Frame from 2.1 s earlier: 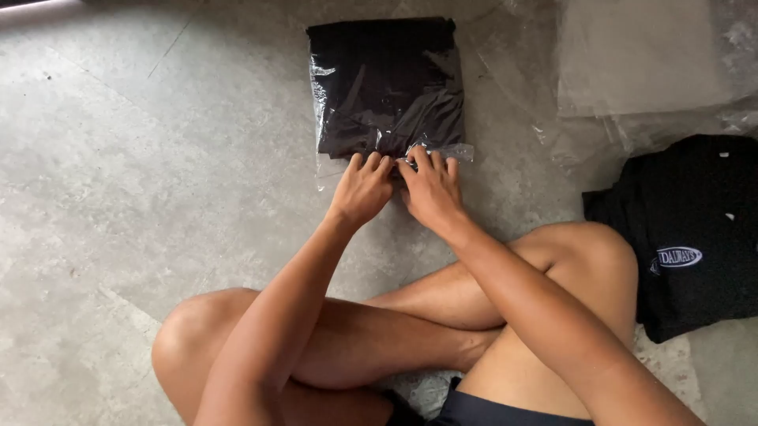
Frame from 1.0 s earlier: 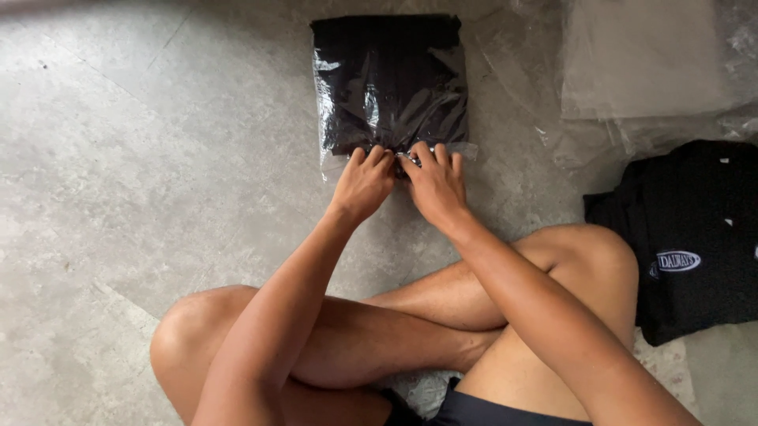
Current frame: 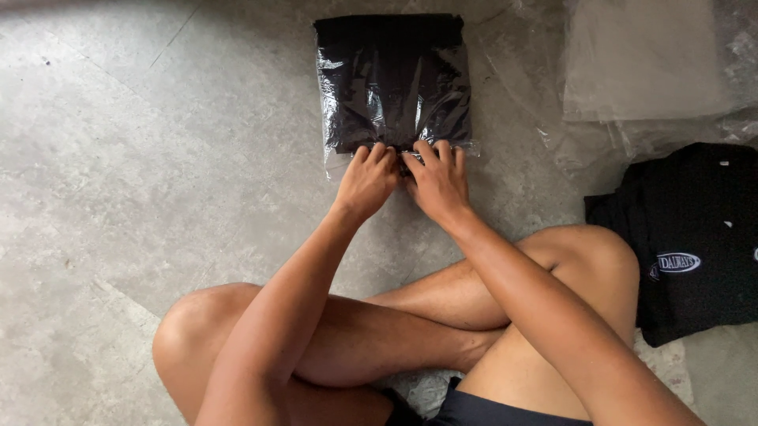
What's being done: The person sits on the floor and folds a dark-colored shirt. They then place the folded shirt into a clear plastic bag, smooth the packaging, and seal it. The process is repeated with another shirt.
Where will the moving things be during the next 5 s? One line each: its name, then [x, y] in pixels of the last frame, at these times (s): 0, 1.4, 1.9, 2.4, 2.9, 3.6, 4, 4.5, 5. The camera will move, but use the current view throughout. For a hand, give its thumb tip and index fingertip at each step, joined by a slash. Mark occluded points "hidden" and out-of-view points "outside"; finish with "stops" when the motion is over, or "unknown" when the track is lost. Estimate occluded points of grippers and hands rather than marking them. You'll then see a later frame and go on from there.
dark shirt in clear plastic bag: [393, 89] [391, 106] [399, 222] stops
left hand: [390, 175]/[394, 165] [390, 159]/[388, 138] [340, 145]/[351, 135] [339, 142]/[338, 146] [327, 140]/[328, 144] [321, 141]/[318, 150] [316, 140]/[317, 158] [311, 144]/[322, 164] [317, 156]/[321, 169]
right hand: [411, 183]/[408, 160] [428, 152]/[429, 138] [415, 139]/[401, 149] [417, 134]/[412, 130] [441, 130]/[434, 130] [446, 118]/[446, 132] [447, 123]/[437, 142] [444, 148]/[439, 153] [444, 153]/[436, 155]

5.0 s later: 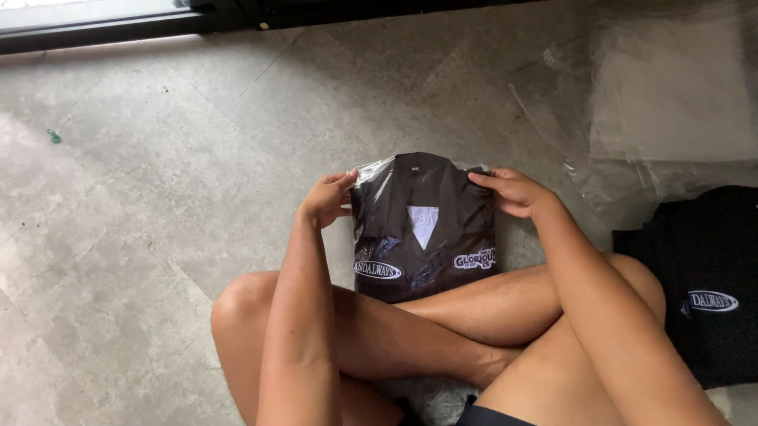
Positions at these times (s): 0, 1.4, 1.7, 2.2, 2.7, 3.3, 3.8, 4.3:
dark shirt in clear plastic bag: [424, 228] [414, 197] [392, 170] [370, 245] [315, 315] stops
left hand: [360, 170]/[362, 183] [366, 148]/[355, 165] [334, 127]/[327, 146] [315, 202]/[308, 218] [260, 285]/[240, 305] [319, 315]/[277, 281] [320, 316]/[281, 279] [319, 315]/[282, 277]
right hand: [471, 175]/[464, 177] [448, 134]/[455, 148] [425, 107]/[434, 122] [390, 186]/[397, 197] [316, 253]/[325, 255] [310, 259]/[332, 246] [307, 274]/[308, 248] [308, 284]/[308, 252]

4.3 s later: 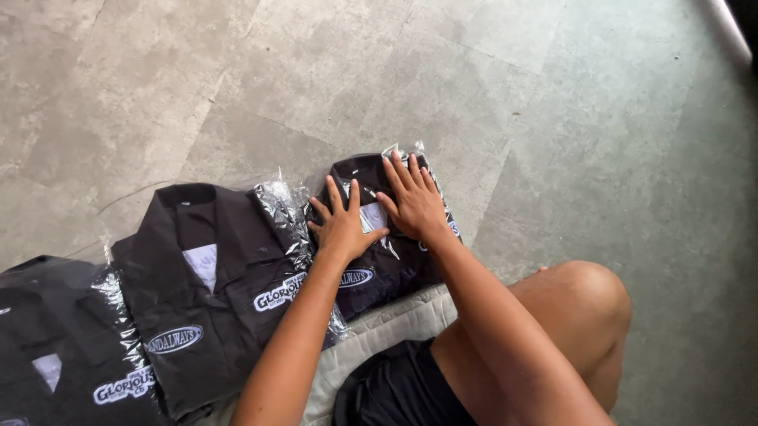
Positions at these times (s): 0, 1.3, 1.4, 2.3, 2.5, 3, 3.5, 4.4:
left hand: [385, 234]/[352, 183] [514, 232]/[516, 203] [572, 267]/[581, 249] outside outside outside outside outside
right hand: [378, 197]/[384, 161] [592, 224]/[592, 194] [667, 233]/[688, 202] outside outside outside outside unknown

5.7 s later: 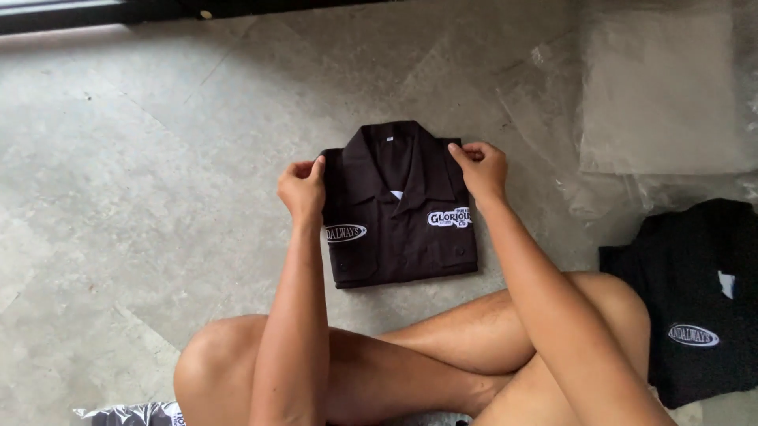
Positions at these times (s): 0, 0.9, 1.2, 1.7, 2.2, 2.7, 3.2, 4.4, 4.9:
empty clear plastic bag: hidden hidden hidden hidden [708, 102] [715, 97] [714, 91] [398, 168] [376, 178]
left hand: [327, 160]/[318, 166] [322, 159]/[313, 168] [376, 171]/[351, 141] [384, 180]/[346, 156] [479, 152]/[470, 152] [589, 144]/[560, 139] [561, 142]/[547, 138] [310, 235]/[281, 212] [381, 238]/[367, 210]
right hand: [451, 146]/[464, 149] [452, 144]/[464, 147] [421, 158]/[438, 130] [418, 179]/[442, 146] [539, 130]/[535, 129] [734, 139]/[752, 133] [741, 130]/[736, 130] [451, 200]/[459, 195] [447, 210]/[455, 205]

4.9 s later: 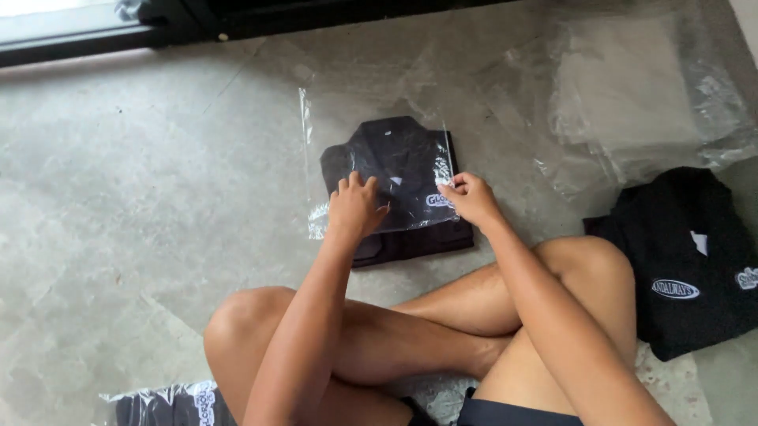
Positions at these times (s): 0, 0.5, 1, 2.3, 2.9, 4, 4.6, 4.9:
dark collared shirt with white logos: [398, 193] [398, 193] [398, 193] [398, 193] [438, 141] [438, 153] [441, 162] [436, 164]
empty clear plastic bag: [379, 154] [374, 158] [373, 161] [349, 168] [310, 167] [278, 182] [277, 189] [277, 189]
left hand: [386, 214]/[372, 189] [405, 204]/[404, 172] [407, 199]/[395, 169] [406, 180]/[391, 170] [376, 187]/[356, 154] [358, 204]/[345, 166] [408, 193]/[402, 168] [408, 191]/[399, 168]
right hand: [444, 187]/[451, 185] [451, 225]/[453, 223] [455, 225]/[459, 223] [452, 170]/[459, 175] [447, 181]/[456, 192] [405, 204]/[407, 170] [405, 136]/[408, 116] [413, 133]/[410, 102]

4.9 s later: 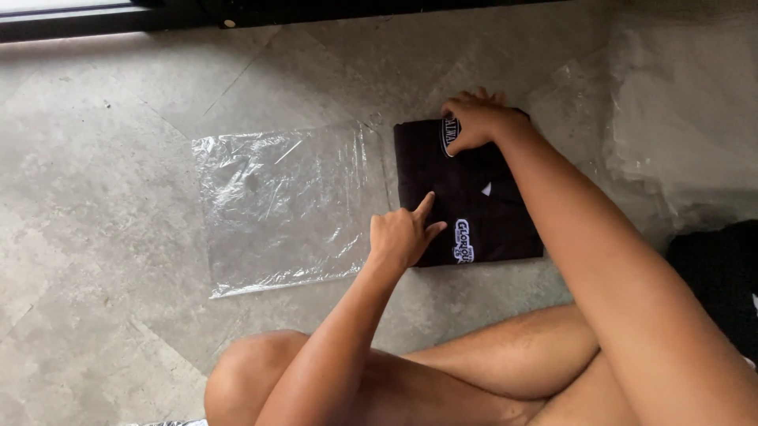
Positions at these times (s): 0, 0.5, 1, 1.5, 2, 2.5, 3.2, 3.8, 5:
dark collared shirt with white logos: [471, 192] [473, 191] [485, 220] [494, 233] [482, 227] [486, 228] [489, 194] [482, 198] [509, 184]
empty clear plastic bag: [288, 209] [288, 209] [288, 209] [288, 209] [288, 209] [288, 209] [288, 209] [288, 209] [357, 196]
left hand: [440, 227]/[430, 196] [437, 232]/[430, 196] [425, 243]/[411, 228] [434, 266]/[447, 231] [419, 271]/[436, 244] [428, 254]/[435, 245] [428, 206]/[430, 186] [431, 207]/[428, 195] [423, 187]/[426, 178]
right hand: [448, 154]/[446, 115] [457, 152]/[454, 125] [474, 259]/[463, 231] [477, 274]/[471, 250] [492, 279]/[476, 240] [486, 279]/[477, 238] [503, 216]/[501, 188] [507, 209]/[499, 189] [548, 191]/[541, 173]

